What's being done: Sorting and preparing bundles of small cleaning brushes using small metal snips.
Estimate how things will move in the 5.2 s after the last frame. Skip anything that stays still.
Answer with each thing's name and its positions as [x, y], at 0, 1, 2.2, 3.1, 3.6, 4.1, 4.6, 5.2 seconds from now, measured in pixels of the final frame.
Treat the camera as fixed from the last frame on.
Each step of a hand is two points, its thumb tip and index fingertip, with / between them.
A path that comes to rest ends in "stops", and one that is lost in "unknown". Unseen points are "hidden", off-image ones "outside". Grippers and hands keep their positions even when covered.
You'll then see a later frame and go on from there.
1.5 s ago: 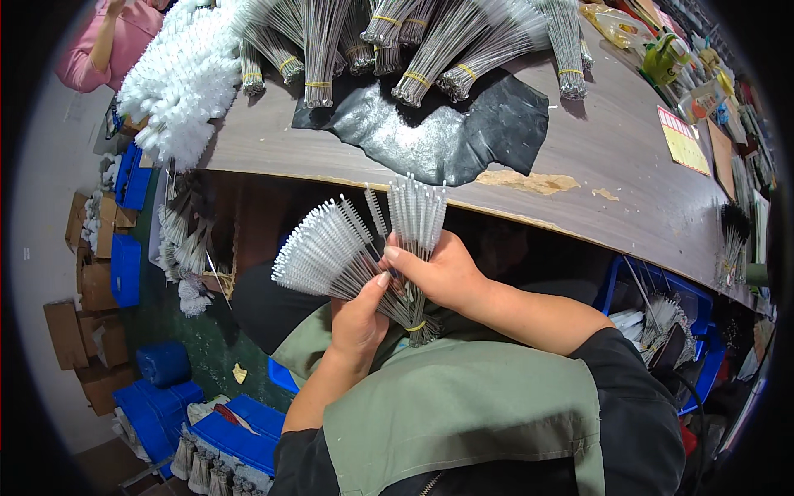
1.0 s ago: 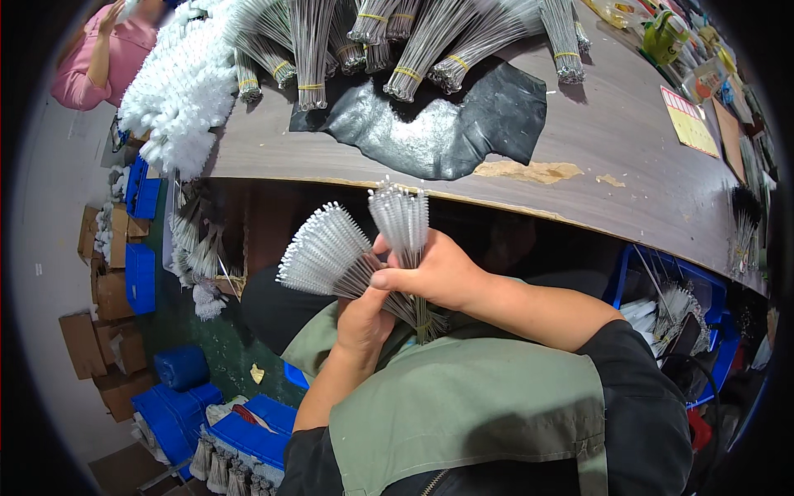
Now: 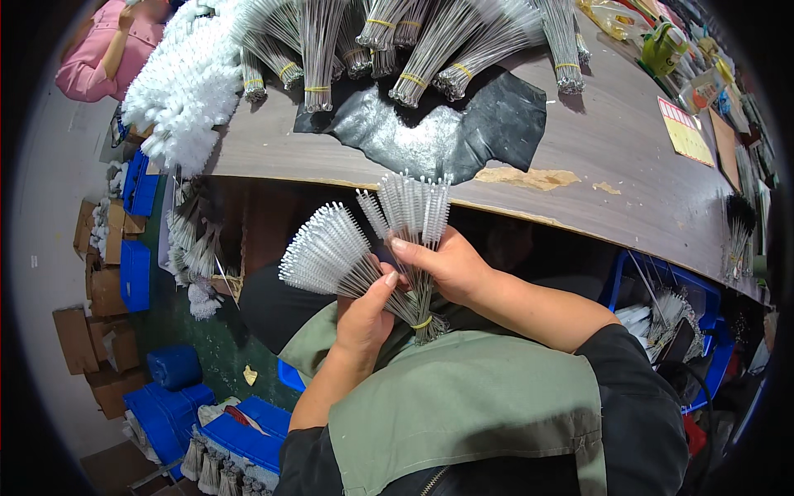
bundle of white wire cleaning brushes: [382, 254] [383, 280] [391, 274] [390, 274] [387, 275] [386, 275] [385, 258] [393, 270]
small blue-handled metal snips: hidden [382, 168] [405, 179] [400, 179] [401, 191] [394, 187] [396, 156] [400, 178]
left hand: [388, 277]/[382, 266] [383, 297]/[384, 274] [385, 284]/[388, 273] [387, 287]/[381, 265] [387, 286]/[381, 270] [387, 289]/[380, 267] [387, 266]/[382, 246] [388, 279]/[386, 267]
right hand: [396, 245]/[387, 238] [371, 231]/[377, 207] [399, 234]/[399, 213] [392, 233]/[392, 215] [395, 236]/[394, 218] [390, 233]/[387, 220] [391, 210]/[389, 198] [393, 228]/[381, 207]

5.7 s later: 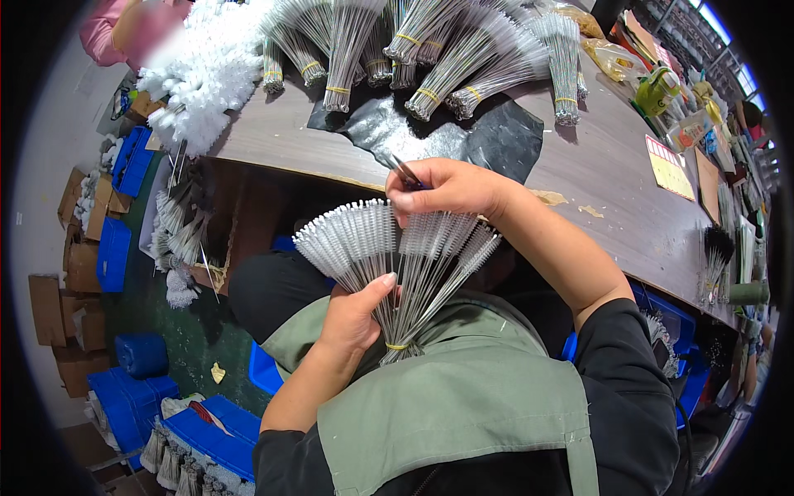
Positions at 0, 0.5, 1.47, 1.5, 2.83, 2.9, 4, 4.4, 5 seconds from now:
small blue-handled metal snips: [407, 176] [390, 180] [417, 182] [417, 182] [415, 181] [417, 180] [444, 191] [425, 188] [426, 191]
left hand: [389, 277]/[386, 262] [401, 287]/[399, 263] [388, 286]/[386, 273] [387, 286]/[386, 273] [384, 286]/[382, 273] [385, 286]/[383, 273] [398, 290]/[393, 269] stops
right hand: [399, 211]/[405, 206] [387, 229]/[384, 204] [403, 232]/[398, 211] [404, 232]/[398, 211] [401, 233]/[412, 218] [401, 232]/[411, 217] [427, 240]/[424, 225] [409, 232]/[413, 213] [413, 231]/[414, 212]

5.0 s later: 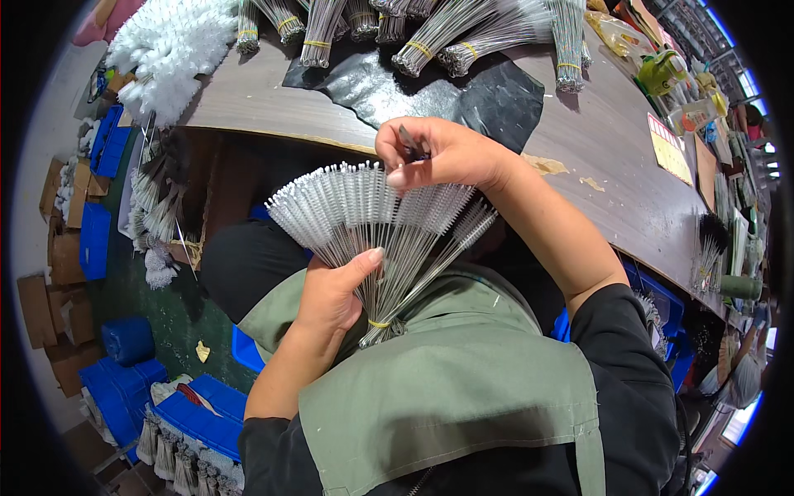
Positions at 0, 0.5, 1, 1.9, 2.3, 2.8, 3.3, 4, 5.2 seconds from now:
small blue-handled metal snips: [412, 148] [411, 151] [378, 137] [408, 130] [401, 119] [408, 113] [391, 123] [408, 141] [391, 135]
right hand: [396, 193]/[398, 171] [403, 191]/[402, 180] [363, 175]/[368, 167] [388, 183]/[375, 163] [384, 184]/[377, 164] [379, 182]/[375, 162] [369, 186]/[371, 168] [390, 188]/[389, 166] [380, 147]/[365, 145]

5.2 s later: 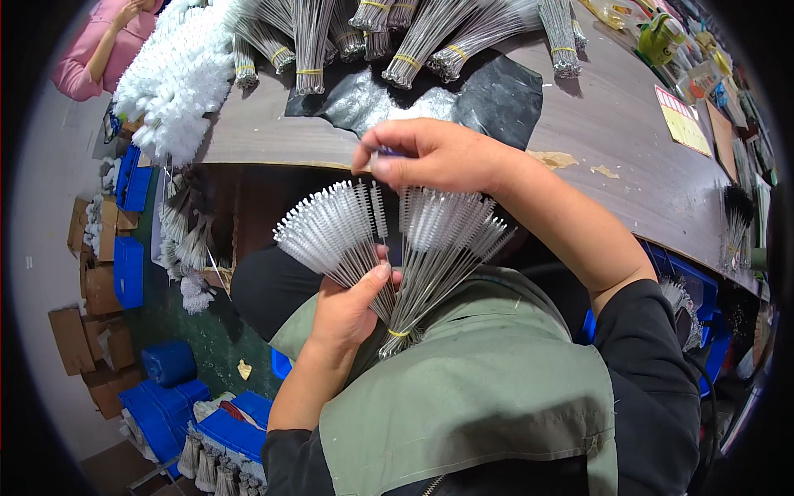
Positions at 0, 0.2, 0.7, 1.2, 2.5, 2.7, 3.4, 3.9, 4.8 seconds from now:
bundle of white wire cleaning brushes: [390, 257] [386, 256] [382, 262] hidden [379, 260] [381, 262] [383, 263] [383, 263] [383, 228]
small blue-handled metal snips: [385, 155] [382, 133] [410, 232] hidden [404, 229] [403, 230] [406, 232] [411, 231] [713, 393]
right hand: [374, 168]/[361, 168] [393, 169]/[386, 162] [421, 250]/[443, 252] unknown

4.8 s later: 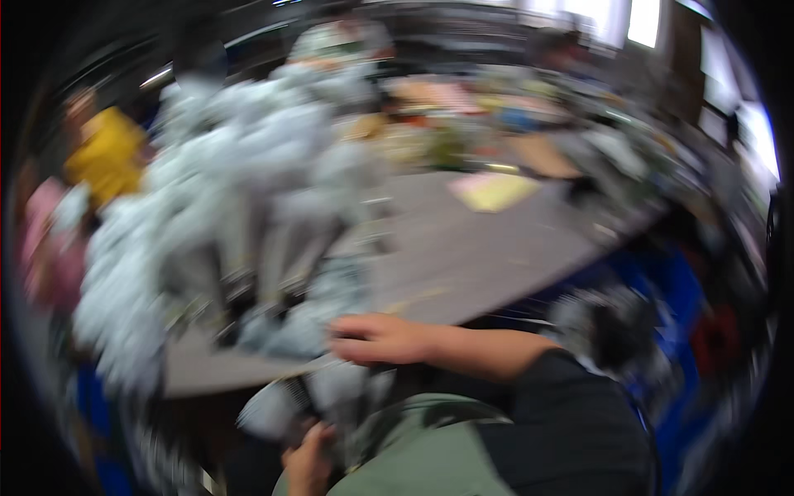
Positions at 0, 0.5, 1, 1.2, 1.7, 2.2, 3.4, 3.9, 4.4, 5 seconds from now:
bundle of white wire cleaning brushes: [310, 407] [356, 385] [326, 414] [305, 424] [315, 418] [310, 414] [311, 428] stops
small blue-handled metal snips: [621, 342] [717, 279] [380, 348] [326, 407] [317, 404] [319, 398] [314, 412] [311, 408] [316, 401] [317, 402]
left hand: [317, 426]/[311, 419] [327, 417]/[323, 404] [327, 424]/[321, 421] [318, 432]/[316, 428] [327, 426]/[322, 416] [331, 426]/[324, 421] [311, 431]/[307, 426] stops
right hand: [341, 346]/[343, 350] [741, 273]/[749, 265] [369, 365]/[361, 365] [320, 417]/[306, 399] [321, 409]/[316, 398] [318, 402]/[312, 390] [314, 406]/[339, 431] [312, 404]/[340, 426] [317, 398]/[347, 415] [319, 400]/[348, 415]

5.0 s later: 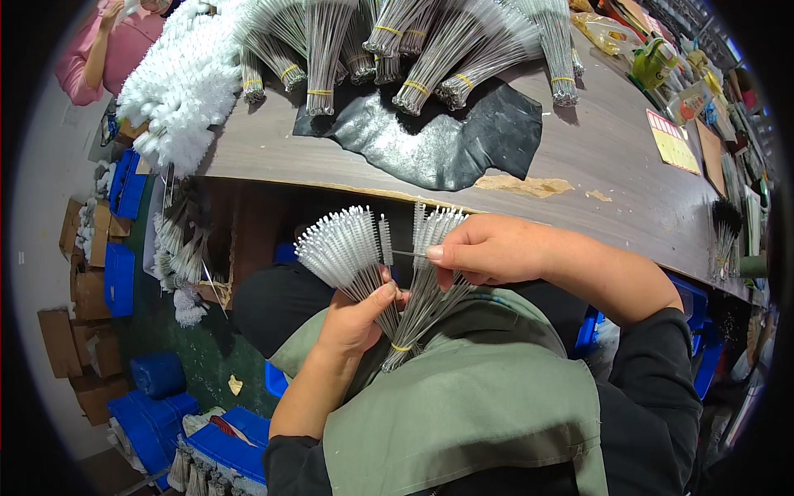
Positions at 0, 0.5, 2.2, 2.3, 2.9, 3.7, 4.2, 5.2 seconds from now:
bundle of white wire cleaning brushes: [390, 277] [390, 276] [393, 274] [393, 273] [397, 274] [394, 276] [397, 270] [428, 284]
small blue-handled metal snips: [419, 255] [419, 255] [426, 254] [426, 253] [432, 255] [427, 258] [465, 179] [451, 219]
left hand: [388, 287]/[384, 274] [390, 286]/[386, 274] [392, 285]/[388, 270] [392, 285]/[388, 270] [397, 287]/[393, 272] [395, 287]/[390, 274] [399, 283]/[393, 271] [420, 286]/[420, 275]
right hand: [428, 255]/[448, 289] [426, 257]/[447, 288] [433, 257]/[456, 287] [434, 256]/[455, 286] [441, 258]/[461, 289] [438, 261]/[458, 289] [429, 236]/[431, 179] [433, 245]/[444, 231]

